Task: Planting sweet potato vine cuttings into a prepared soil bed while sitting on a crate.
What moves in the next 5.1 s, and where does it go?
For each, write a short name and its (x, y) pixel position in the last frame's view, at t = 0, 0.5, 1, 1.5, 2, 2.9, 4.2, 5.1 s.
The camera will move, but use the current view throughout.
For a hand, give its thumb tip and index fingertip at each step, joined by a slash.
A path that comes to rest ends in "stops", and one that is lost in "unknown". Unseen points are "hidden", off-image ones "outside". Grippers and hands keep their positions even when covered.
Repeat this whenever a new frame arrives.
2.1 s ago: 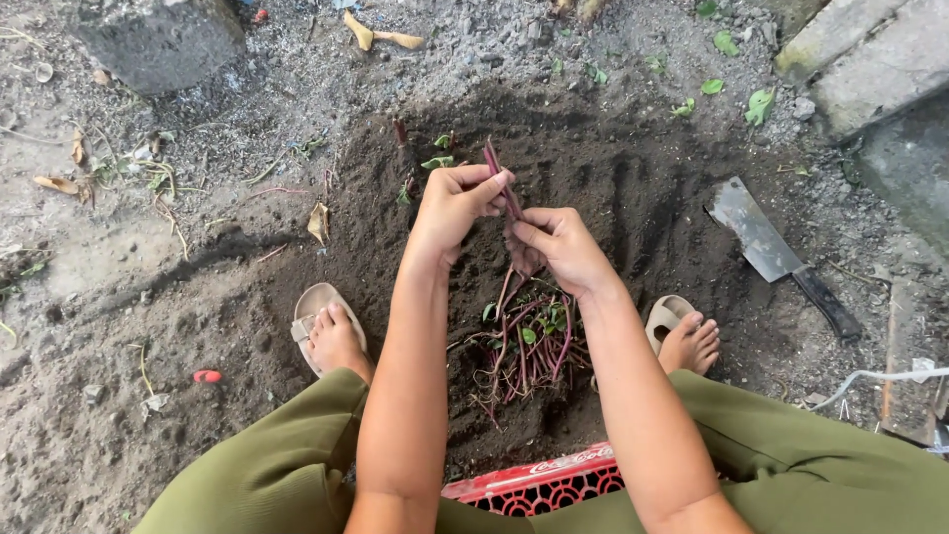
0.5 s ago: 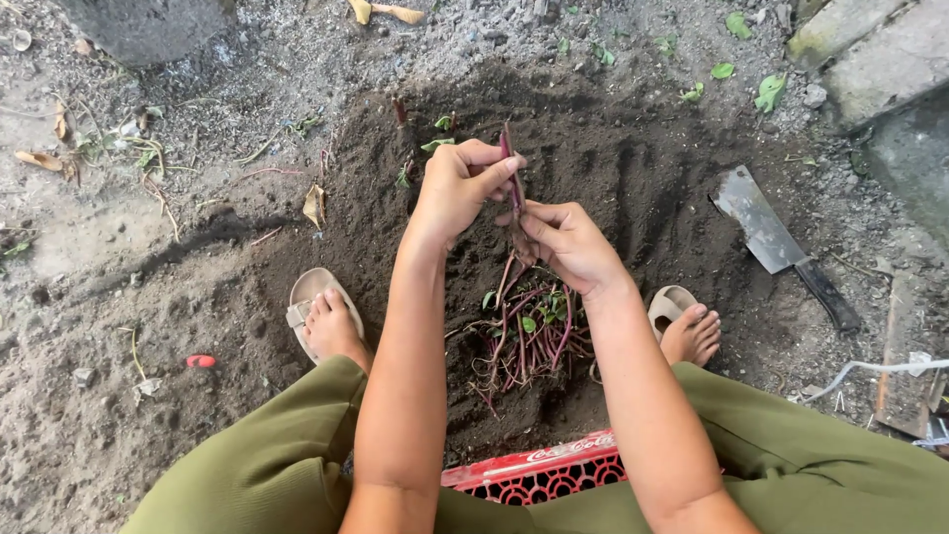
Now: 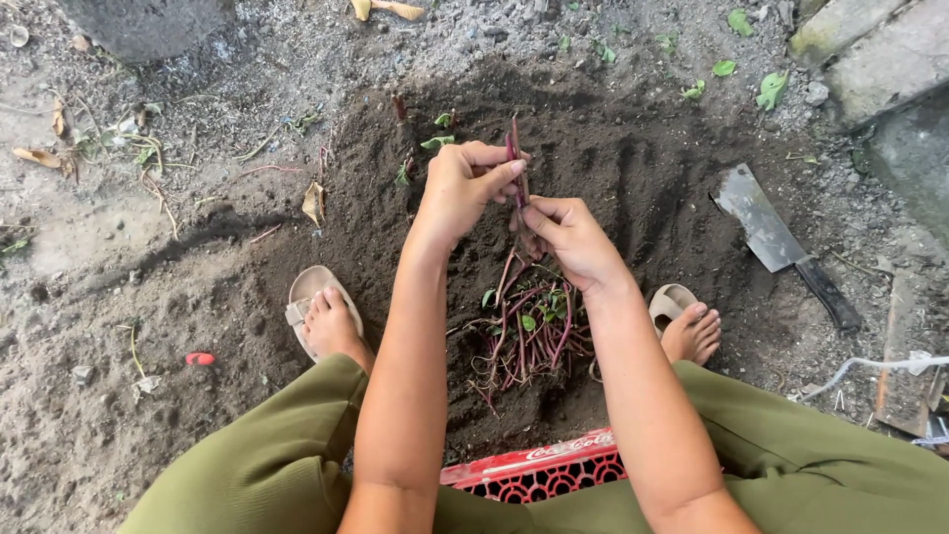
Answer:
short bunch of purple vine cuttings: (519, 172) (512, 179) (520, 174) (494, 177) (476, 199) (463, 210) stops
left hand: (520, 166)/(516, 152) (508, 154)/(511, 153) (523, 163)/(508, 145) (498, 170)/(499, 164) (469, 202)/(474, 201) (462, 214)/(462, 210) (500, 259)/(504, 254) (430, 178)/(418, 149)
right hand: (522, 209)/(520, 233) (505, 221)/(513, 234) (512, 207)/(517, 223) (487, 216)/(490, 209) (476, 209)/(481, 215) (485, 221)/(474, 206) (518, 253)/(501, 243) (520, 136)/(534, 100)

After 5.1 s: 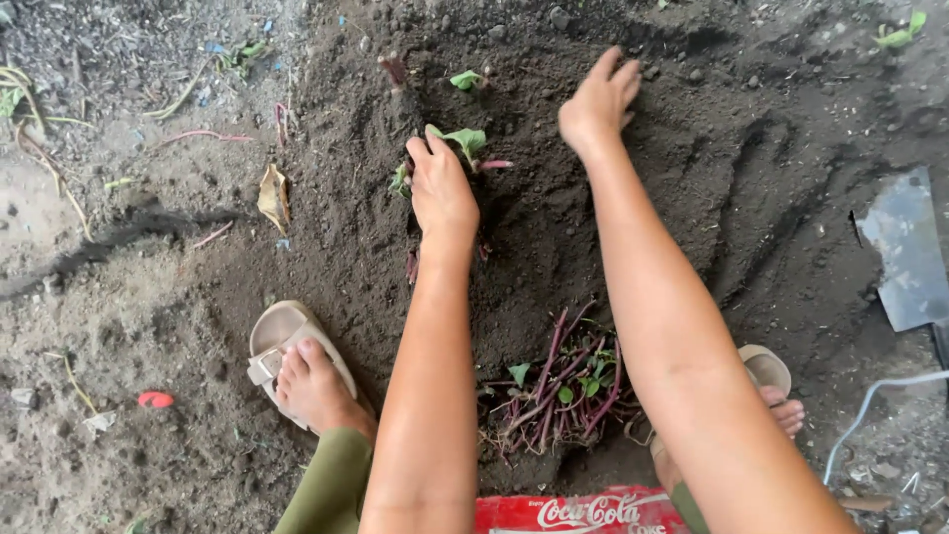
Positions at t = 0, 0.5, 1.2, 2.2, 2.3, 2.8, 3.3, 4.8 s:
left hand: (438, 179)/(421, 129) (445, 129)/(449, 99) (458, 86)/(455, 91) (448, 197)/(438, 154) (451, 194)/(450, 156) (453, 231)/(442, 194) (351, 230)/(344, 213) (462, 179)/(467, 176)
right hand: (588, 118)/(622, 49) (522, 93)/(482, 29) (507, 69)/(519, 81) (503, 188)/(497, 132) (504, 181)/(455, 154) (517, 207)/(536, 173) (444, 241)/(446, 179) (500, 188)/(495, 153)

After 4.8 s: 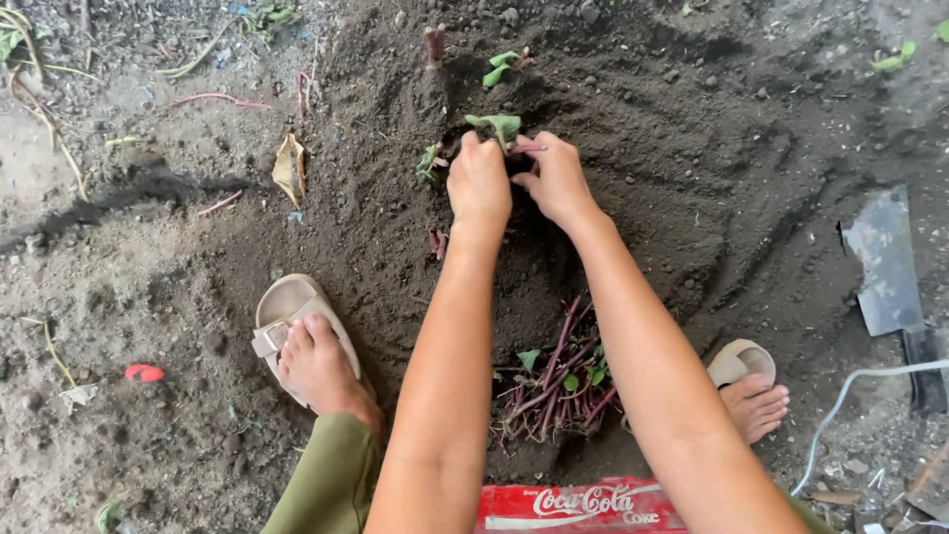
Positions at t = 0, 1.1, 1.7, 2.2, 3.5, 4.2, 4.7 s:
left hand: (485, 162)/(490, 159) (492, 307)/(464, 269) (512, 284)/(509, 274) (412, 356)/(386, 317) (490, 348)/(489, 322) (532, 376)/(533, 373) (572, 407)/(569, 409)
right hand: (519, 175)/(517, 139) (587, 223)/(581, 178) (529, 283)/(535, 245) (487, 321)/(491, 284) (504, 315)/(506, 311) (611, 360)/(606, 339) (680, 412)/(674, 395)

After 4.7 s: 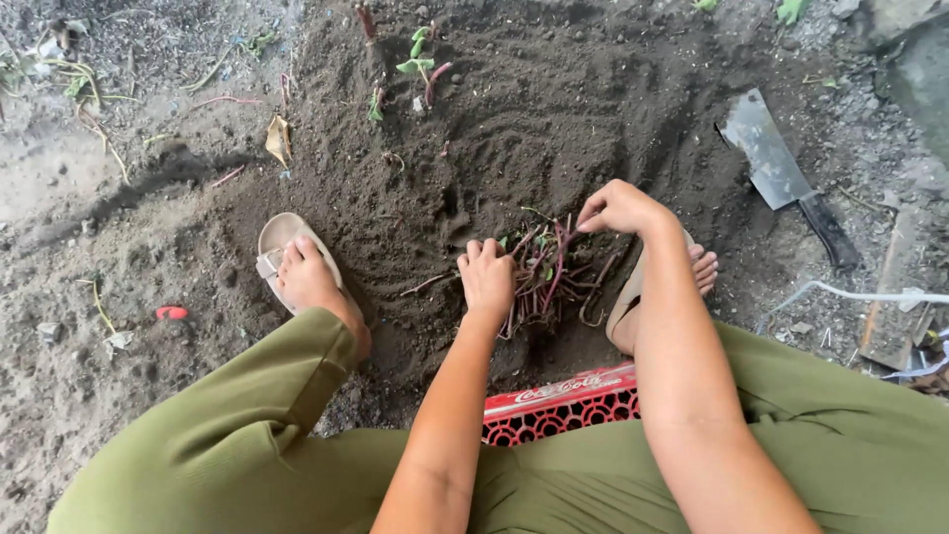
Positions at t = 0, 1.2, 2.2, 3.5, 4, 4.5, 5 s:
pair of purple vine cuttings: hidden (516, 180) (545, 132) (490, 65) (490, 66) (470, 66) (459, 79)
left hand: (512, 268)/(510, 273) (514, 192)/(519, 187) (544, 156)/(547, 129) (499, 83)/(507, 55) (502, 82)/(508, 53) (484, 55)/(472, 21) (454, 51)/outside
right hand: (579, 228)/(575, 221) (562, 208)/(554, 202) (561, 96)/(559, 96) (498, 143)/(476, 132) (499, 132)/(477, 122) (480, 140)/(468, 120) (469, 147)/(447, 132)

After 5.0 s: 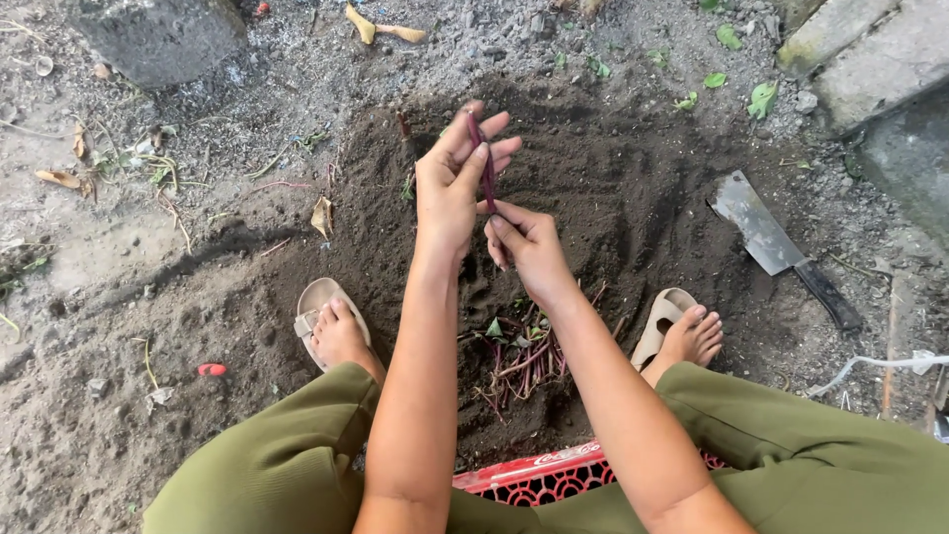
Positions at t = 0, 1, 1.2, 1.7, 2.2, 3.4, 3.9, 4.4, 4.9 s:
pair of purple vine cuttings: (486, 166) (465, 172) (475, 177) (491, 188) (529, 164) (482, 174) (487, 166) (478, 169) (475, 174)
left hand: (483, 147)/(480, 100) (458, 134)/(461, 108) (470, 140)/(471, 116) (500, 155)/(500, 140) (475, 181)/(467, 193) (480, 144)/(489, 139) (496, 153)/(511, 142) (468, 138)/(490, 169) (462, 130)/(491, 141)
right hand: (492, 217)/(475, 206) (478, 228)/(474, 218) (490, 224)/(486, 221) (490, 235)/(483, 231) (512, 212)/(508, 218) (508, 216)/(506, 204) (498, 219)/(492, 205) (488, 229)/(479, 219) (487, 228)/(472, 225)

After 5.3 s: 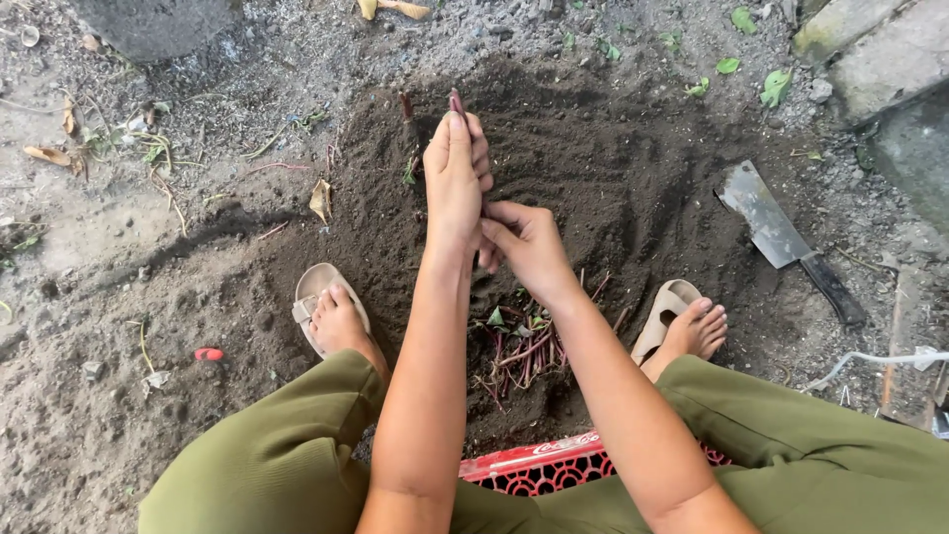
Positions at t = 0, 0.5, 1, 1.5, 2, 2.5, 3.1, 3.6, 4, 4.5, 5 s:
pair of purple vine cuttings: (470, 160) (469, 159) (483, 157) (503, 154) (486, 158) (489, 158) (521, 154) (501, 151) (495, 157) (478, 162) (477, 170)
left hand: (456, 116)/(482, 136) (451, 113)/(479, 133) (464, 113)/(500, 117) (503, 131)/(520, 110) (478, 130)/(500, 120) (484, 132)/(507, 131) (508, 152)/(492, 130) (504, 150)/(472, 110) (502, 150)/(484, 117) (471, 128)/(481, 122) (460, 132)/(476, 130)
right hand: (478, 224)/(466, 225) (482, 223)/(464, 223) (495, 210)/(479, 218) (508, 201)/(492, 212) (509, 199)/(495, 206) (511, 189)/(508, 187) (516, 193)/(532, 185) (508, 202)/(502, 198) (493, 212)/(488, 201) (498, 207)/(478, 210) (503, 212)/(485, 210)

